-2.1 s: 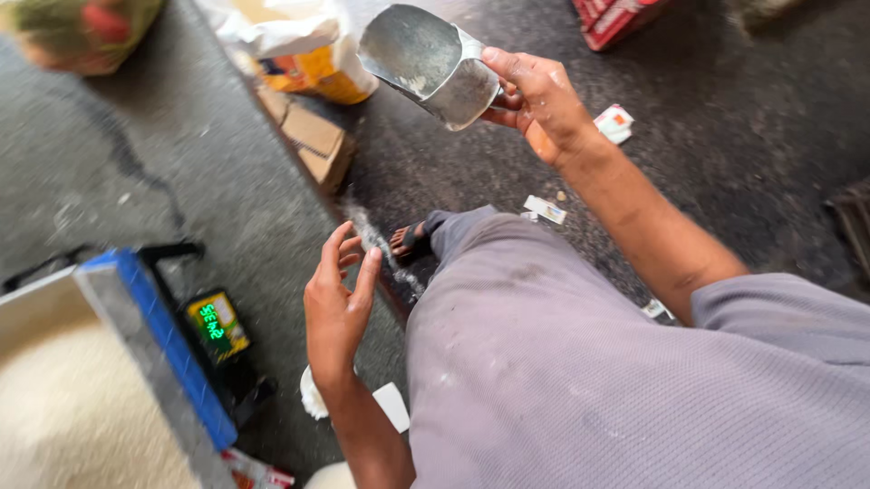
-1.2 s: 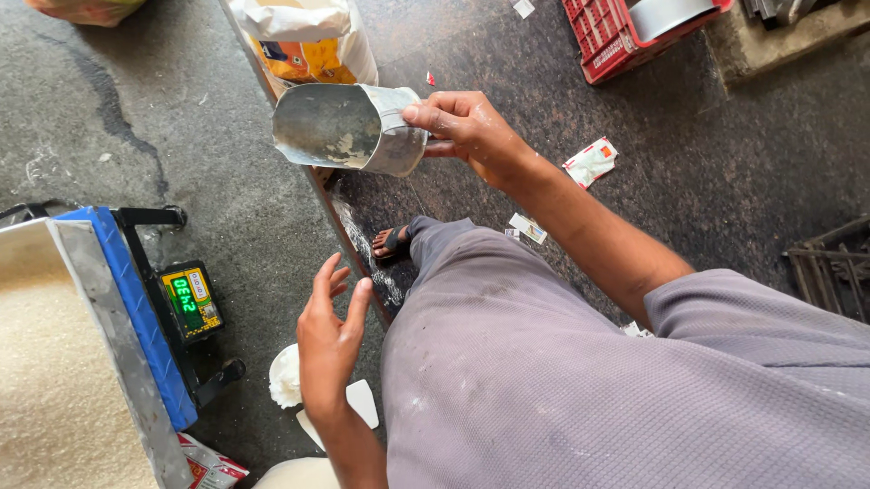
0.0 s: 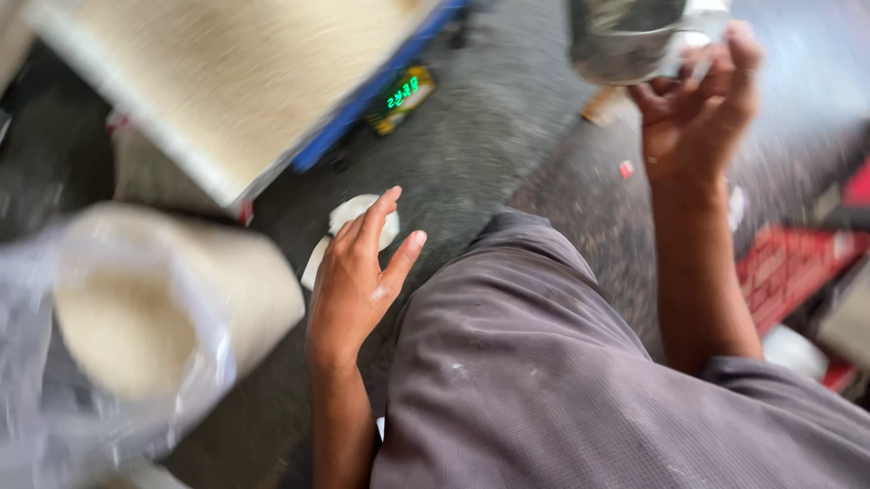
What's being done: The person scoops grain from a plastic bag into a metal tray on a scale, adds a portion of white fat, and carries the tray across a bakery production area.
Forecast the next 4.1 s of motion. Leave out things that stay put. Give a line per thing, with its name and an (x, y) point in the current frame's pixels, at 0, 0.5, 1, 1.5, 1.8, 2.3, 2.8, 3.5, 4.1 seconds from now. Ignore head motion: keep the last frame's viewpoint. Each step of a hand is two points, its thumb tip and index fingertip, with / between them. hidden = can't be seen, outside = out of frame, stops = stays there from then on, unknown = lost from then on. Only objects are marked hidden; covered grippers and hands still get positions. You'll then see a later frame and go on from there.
metal scoop: (632, 34) (163, 184) (85, 351) (172, 301) (173, 274) (135, 310) (100, 333) outside outside
clear plastic bag of grain: (150, 326) (150, 326) (165, 331) (163, 323) (156, 328) (124, 366) stops
left hand: (420, 237)/(395, 190) outside (152, 427)/(140, 408) (143, 405)/(129, 387) (137, 415)/(119, 390) (123, 438)/(45, 449) outside (127, 468)/(65, 461) (54, 488)/(29, 483)
right hand: (749, 41)/(707, 67) (221, 136)/(230, 127) (158, 353)/(124, 344) (118, 291)/(141, 289) (118, 262)/(135, 266) (75, 274)/(104, 273) (43, 276)/(102, 259) outside outside

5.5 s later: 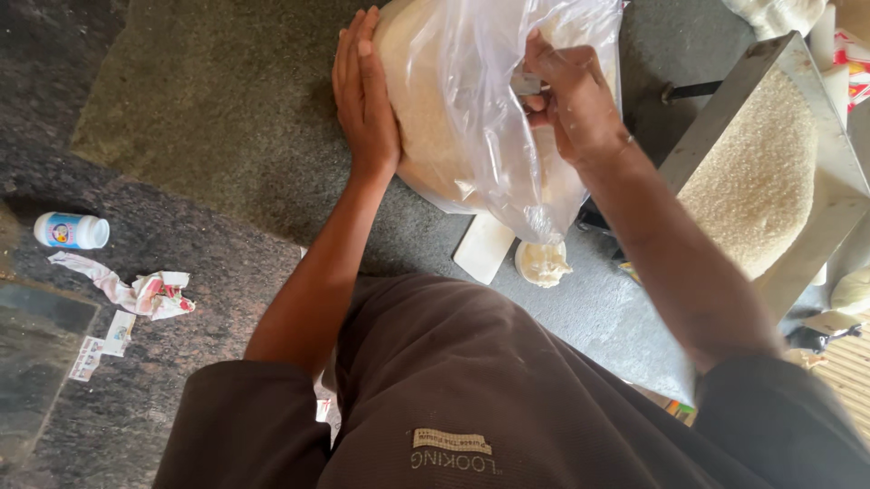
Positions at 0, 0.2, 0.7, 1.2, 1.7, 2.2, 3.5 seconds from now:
metal scoop: (514, 84) (538, 96) (549, 101) (601, 116) (847, 247) hidden (525, 84)
clear plastic bag of grain: (492, 102) (492, 103) (529, 140) (529, 140) (529, 140) (529, 140) (493, 110)
left hand: (366, 59)/(375, 14) (369, 60)/(377, 13) (513, 156)/(477, 61) (455, 168)/(537, 147) (612, 247)/(621, 214) (680, 246)/(689, 220) (369, 94)/(353, 49)
right hand: (537, 41)/(534, 92) (582, 41)/(554, 82) (662, 58)/(610, 84) (734, 109)/(671, 143) outside unknown

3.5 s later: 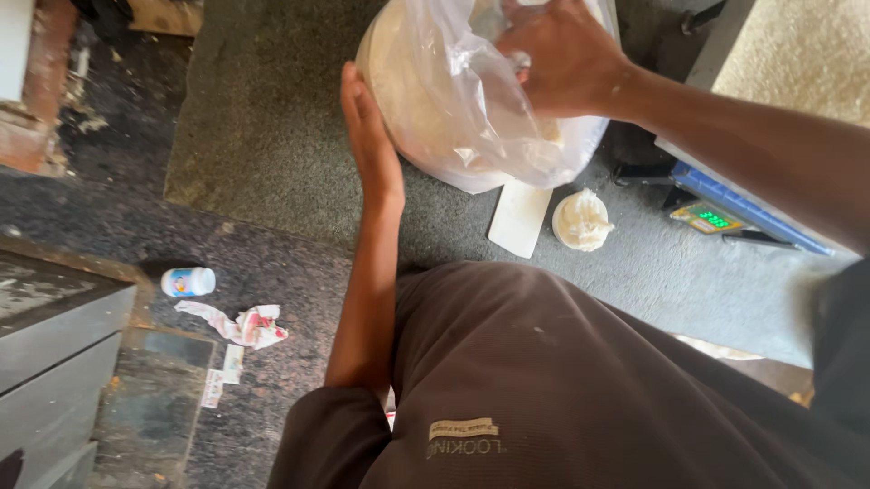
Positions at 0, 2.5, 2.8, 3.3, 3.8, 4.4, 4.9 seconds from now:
metal scoop: (496, 48) hidden (746, 18) (637, 27) outside outside outside
clear plastic bag of grain: (483, 84) (512, 54) stops
rectangular metal tray: (795, 75) (795, 75) (795, 75) (795, 75) (795, 75) (809, 111) (799, 117)
left hand: (357, 94)/(344, 62) (478, 129)/(411, 88) (398, 77)/(337, 33) (333, 106)/(281, 75) (493, 137)/(447, 80) (774, 15)/(702, 24) (762, 49)/(702, 42)

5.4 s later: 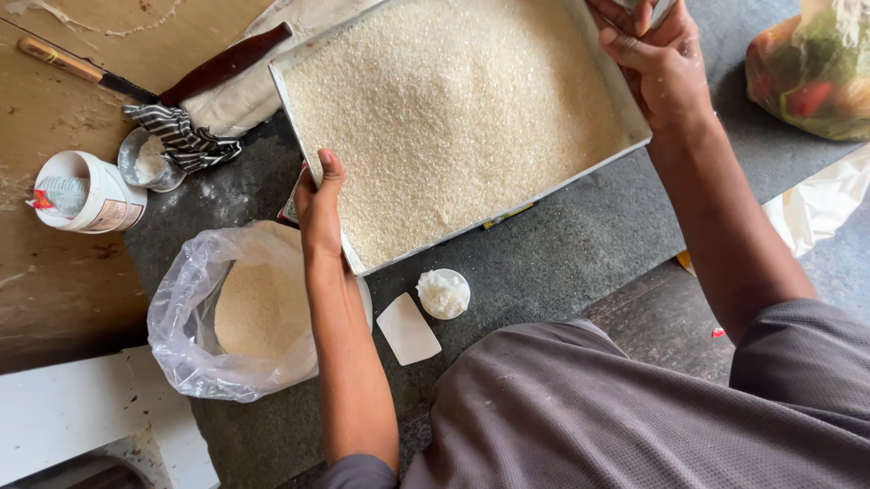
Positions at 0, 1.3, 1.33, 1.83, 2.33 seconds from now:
metal scoop: (639, 8) (572, 12) (544, 26) (248, 282) (265, 297)
left hand: (327, 153)/(336, 147) (257, 267)/(246, 264) (241, 283)/(228, 281) (206, 437)/(204, 424) (229, 398)/(242, 370)
right hand: (601, 40)/(636, 29) (591, 21)/(596, 31) (572, 32)/(576, 37) (278, 251)/(280, 241) (248, 295)/(269, 296)

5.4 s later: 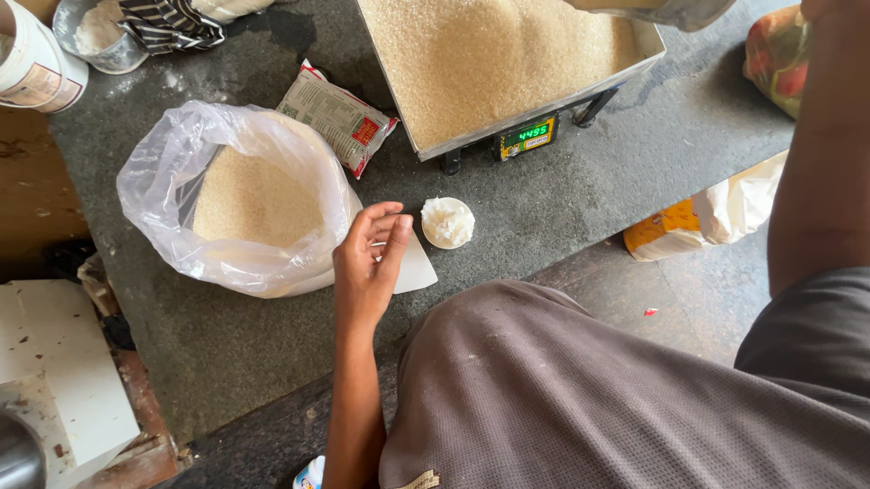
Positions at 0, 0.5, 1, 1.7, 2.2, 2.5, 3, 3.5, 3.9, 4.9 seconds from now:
metal scoop: (652, 9) (631, 25) (284, 142) (197, 170) stops
clear plastic bag of grain: (238, 201) (238, 201) (238, 201) (239, 227) (224, 210) (210, 210) (215, 181) stops
small round white dish: (447, 224) (447, 224) (447, 224) (447, 224) (447, 224) (447, 224) (442, 221) (383, 243) (364, 254) hidden
lump of white fat: (447, 220) (447, 220) (447, 220) (447, 220) (447, 220) (446, 218) (444, 215) (391, 232) (377, 245) outside
left hand: (407, 219)/(400, 209) (399, 226)/(395, 212) (387, 272)/(377, 237) (329, 280)/(331, 283) (302, 248)/(303, 273) (260, 245)/(262, 256) (334, 266)/(335, 259) (357, 243)/(396, 228) (303, 247)/(371, 218) outside
right hand: outside outside (375, 91)/(362, 54) (352, 208)/(354, 205) (315, 192)/(327, 187) (343, 236)/(346, 193) (442, 246)/(443, 179) (378, 274)/(388, 189) (355, 299)/(351, 197) (655, 111)/(664, 89)

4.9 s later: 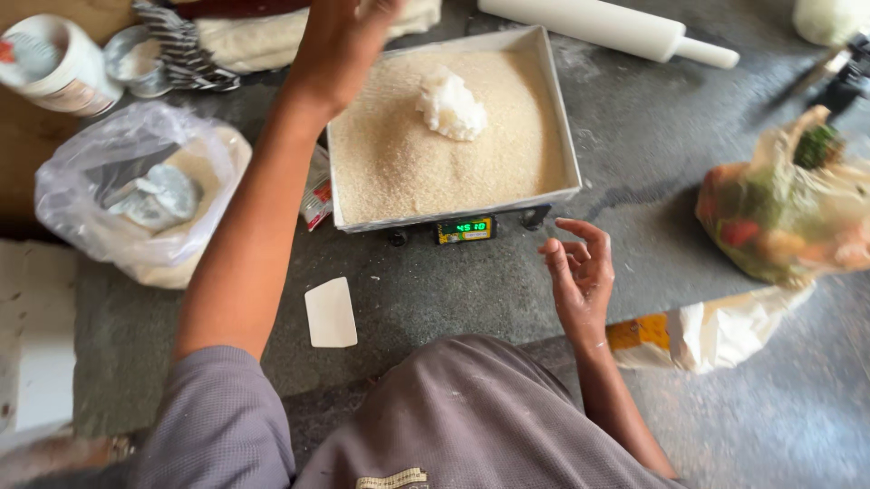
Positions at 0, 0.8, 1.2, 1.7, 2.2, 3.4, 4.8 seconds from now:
small round white dish: hidden (335, 184) (280, 229) (270, 229) (260, 222) (204, 273) (277, 244)
left hand: outside (275, 174)/(350, 124) (299, 235)/(297, 168) (321, 234)/(272, 182) (203, 221)/(280, 169) (185, 329)/(231, 225) (222, 246)/(280, 195)
right hand: (549, 243)/(565, 225) (398, 234)/(392, 182) (286, 261)/(307, 216) (302, 230)/(318, 211) (352, 260)/(359, 181) (265, 372)/(268, 274) (548, 112)/(549, 113)

